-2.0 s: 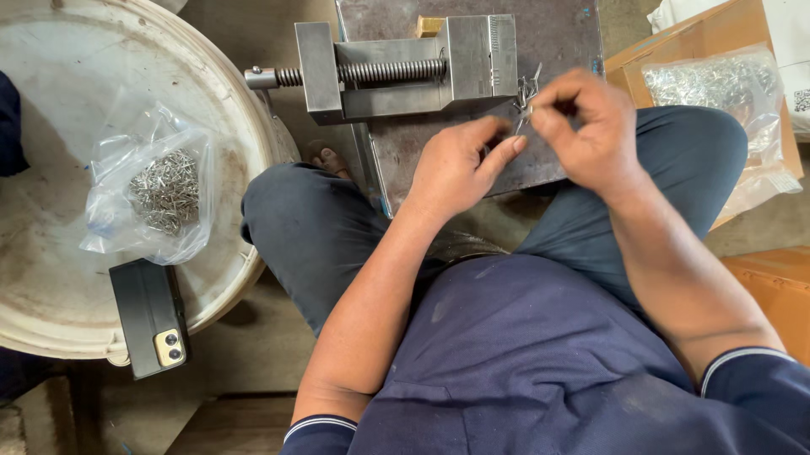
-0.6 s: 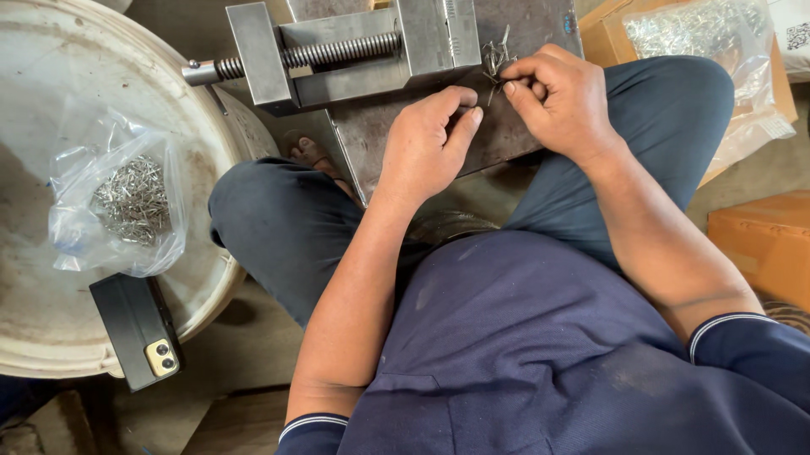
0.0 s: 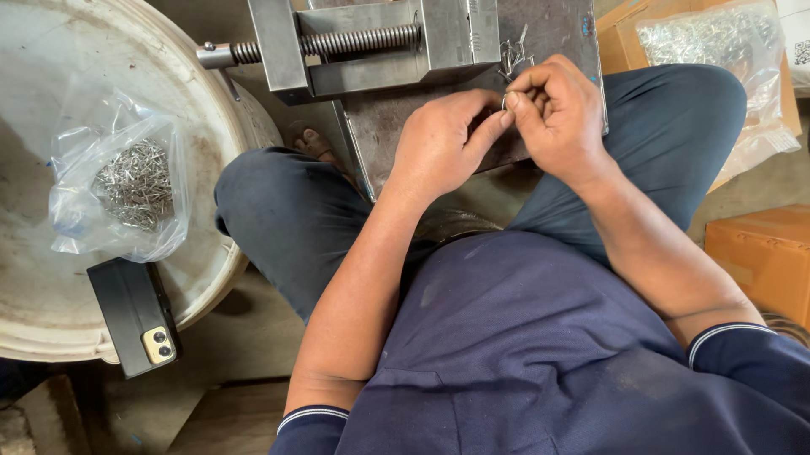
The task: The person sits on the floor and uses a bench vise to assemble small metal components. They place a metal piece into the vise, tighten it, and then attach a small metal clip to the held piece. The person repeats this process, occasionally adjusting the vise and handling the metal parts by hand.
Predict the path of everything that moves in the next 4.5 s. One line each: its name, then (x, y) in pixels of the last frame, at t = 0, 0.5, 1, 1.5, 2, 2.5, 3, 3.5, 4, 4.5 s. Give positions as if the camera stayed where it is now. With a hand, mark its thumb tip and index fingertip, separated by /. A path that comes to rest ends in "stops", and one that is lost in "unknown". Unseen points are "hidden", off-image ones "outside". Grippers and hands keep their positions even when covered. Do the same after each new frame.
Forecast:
small metal pin: (504, 102) (495, 104) (495, 101) (482, 30) (480, 29) hidden hidden hidden hidden hidden
small metal pin: hidden hidden hidden hidden hidden hidden (518, 83) (509, 102) (509, 103) (499, 94)
left hand: (508, 115)/(501, 105) (495, 123)/(485, 120) (491, 118)/(493, 104) (500, 123)/(492, 100) (505, 123)/(495, 103) (498, 123)/(492, 100) (501, 122)/(493, 100) (512, 120)/(503, 103) (506, 108)/(497, 118) (490, 104)/(484, 109)
right hand: (515, 94)/(522, 93) (504, 103)/(511, 96) (503, 99)/(511, 88) (503, 31)/(509, 30) (498, 23)/(500, 24) (557, 34)/(558, 28) (527, 80)/(533, 80) (524, 106)/(525, 104) (516, 121)/(521, 113) (506, 104)/(502, 89)

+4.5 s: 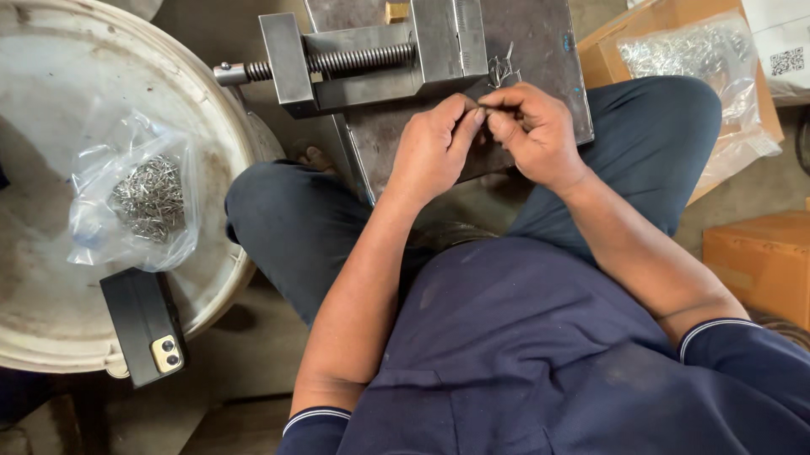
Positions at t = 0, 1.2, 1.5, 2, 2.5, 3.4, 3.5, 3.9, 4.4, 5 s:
small metal pin: (483, 109) (482, 120) (490, 123) (482, 115) (485, 111) (479, 122) (479, 123) (479, 124) (483, 64) hidden
left hand: (476, 117)/(471, 123) (479, 120)/(485, 125) (482, 128)/(487, 118) (481, 127)/(488, 125) (480, 125)/(483, 119) (468, 120)/(474, 110) (468, 118)/(475, 110) (473, 120)/(478, 109) stops
right hand: (491, 118)/(487, 104) (487, 118)/(495, 114) (498, 108)/(502, 103) (491, 106)/(503, 103) (499, 104)/(500, 102) (501, 90)/(502, 82) (493, 115)/(492, 103) (486, 127)/(486, 123) (496, 58)/(508, 56) (516, 40)/(510, 33)

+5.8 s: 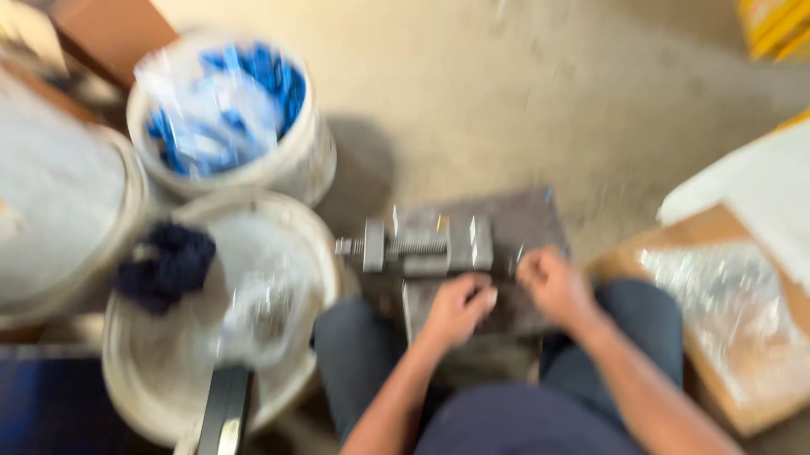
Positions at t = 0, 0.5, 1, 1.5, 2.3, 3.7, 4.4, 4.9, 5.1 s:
small metal pin: hidden (495, 303) hidden hidden (488, 306) (473, 269) (473, 273) (472, 269) hidden
left hand: (492, 299)/(490, 294) (500, 313)/(497, 310) (481, 304)/(482, 317) (474, 308)/(474, 319) (486, 313)/(482, 325) (484, 311)/(486, 292) (489, 316)/(487, 299) (481, 316)/(483, 303) (477, 310)/(477, 300)
right hand: (521, 268)/(525, 266) (499, 304)/(501, 302) (618, 247)/(555, 232) (614, 251)/(546, 237) (497, 309)/(494, 305) (478, 267)/(479, 265) (479, 272)/(482, 271) (483, 277)/(478, 268) (504, 267)/(502, 259)

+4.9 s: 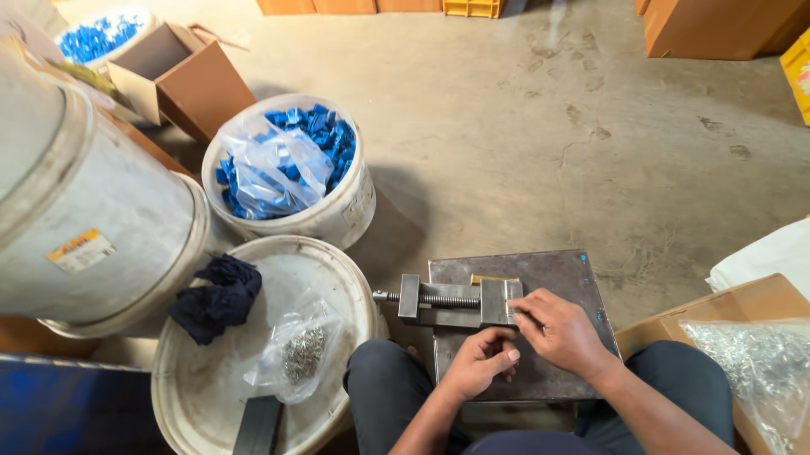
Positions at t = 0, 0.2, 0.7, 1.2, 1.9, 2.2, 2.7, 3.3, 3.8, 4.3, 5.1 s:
small metal pin: hidden hidden hidden hidden hidden hidden (522, 334) (519, 329) (515, 294) (512, 296) hidden
left hand: (517, 357)/(519, 344) (513, 351)/(513, 340) (412, 371)/(468, 321) (366, 333)/(398, 293) (506, 369)/(507, 357) (526, 361)/(522, 350) (526, 340)/(523, 332) (515, 333)/(520, 347) (523, 342)/(521, 345) (522, 341)/(521, 344) (520, 343)/(521, 337)
right hand: (521, 317)/(516, 307) (545, 309)/(543, 300) (532, 335)/(529, 318) (538, 337)/(541, 321) (542, 339)/(548, 336) (548, 331)/(555, 331) (530, 323)/(530, 328) (523, 326)/(528, 323) (520, 292)/(526, 294) (532, 292)/(528, 286) (553, 330)/(556, 325)

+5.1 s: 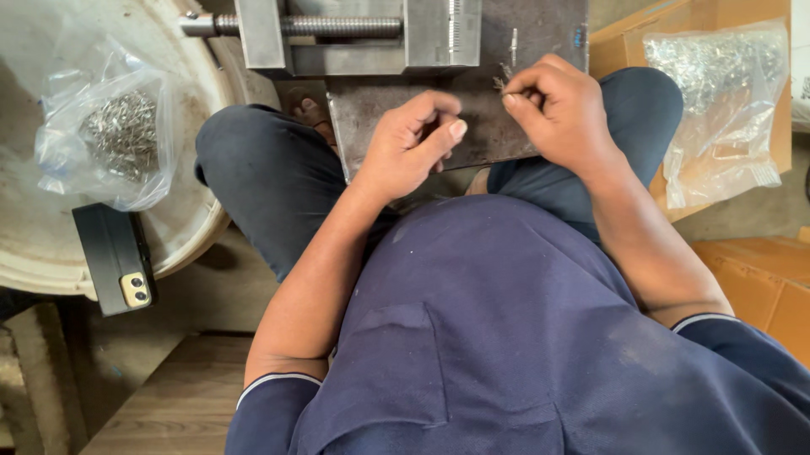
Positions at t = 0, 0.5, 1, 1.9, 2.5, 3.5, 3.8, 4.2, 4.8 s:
small metal pin: (502, 92) (470, 111) (472, 43) (466, 50) hidden hidden hidden hidden hidden
small metal pin: hidden hidden hidden hidden (508, 85) (469, 116) (471, 57) (467, 48) hidden
left hand: (462, 127)/(463, 115) (462, 116)/(462, 131) (469, 125)/(471, 118) (469, 128)/(468, 120) (464, 126)/(466, 112) (464, 118)/(469, 134) (472, 128)/(473, 117) (473, 131)/(472, 119) (465, 126)/(466, 111)
right hand: (509, 99)/(514, 91) (483, 108)/(481, 102) (482, 41)/(493, 42) (509, 45)/(510, 33) (517, 89)/(524, 86) (473, 117)/(478, 108) (485, 57)/(494, 56) (480, 52)/(483, 47) (514, 76)/(518, 66)

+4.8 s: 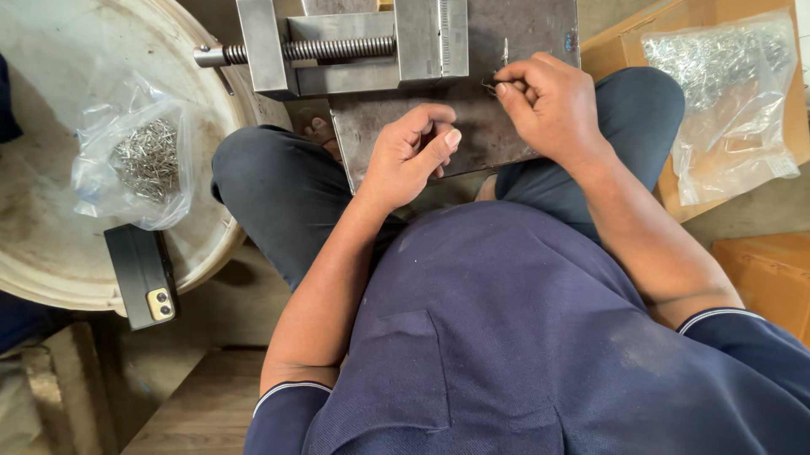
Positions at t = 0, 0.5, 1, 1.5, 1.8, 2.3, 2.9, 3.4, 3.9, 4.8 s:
small metal pin: hidden hidden hidden (490, 96) (486, 108) (481, 116) (470, 126) (459, 134) (466, 78) (457, 69)
left hand: (455, 137)/(456, 123) (458, 139)/(459, 125) (456, 139)/(458, 125) (459, 140)/(461, 126) (460, 139)/(461, 126) (456, 138)/(458, 124) (456, 138)/(460, 120) (454, 141)/(452, 156) (454, 140)/(452, 95) (462, 142)/(456, 89)
right hand: (501, 88)/(504, 78) (490, 89)/(497, 88) (506, 89)/(507, 81) (492, 102)/(503, 95) (486, 111)/(493, 112) (502, 117)/(503, 109) (475, 130)/(480, 126) (469, 138)/(467, 130) (480, 72)/(485, 72) (474, 71)/(470, 64)

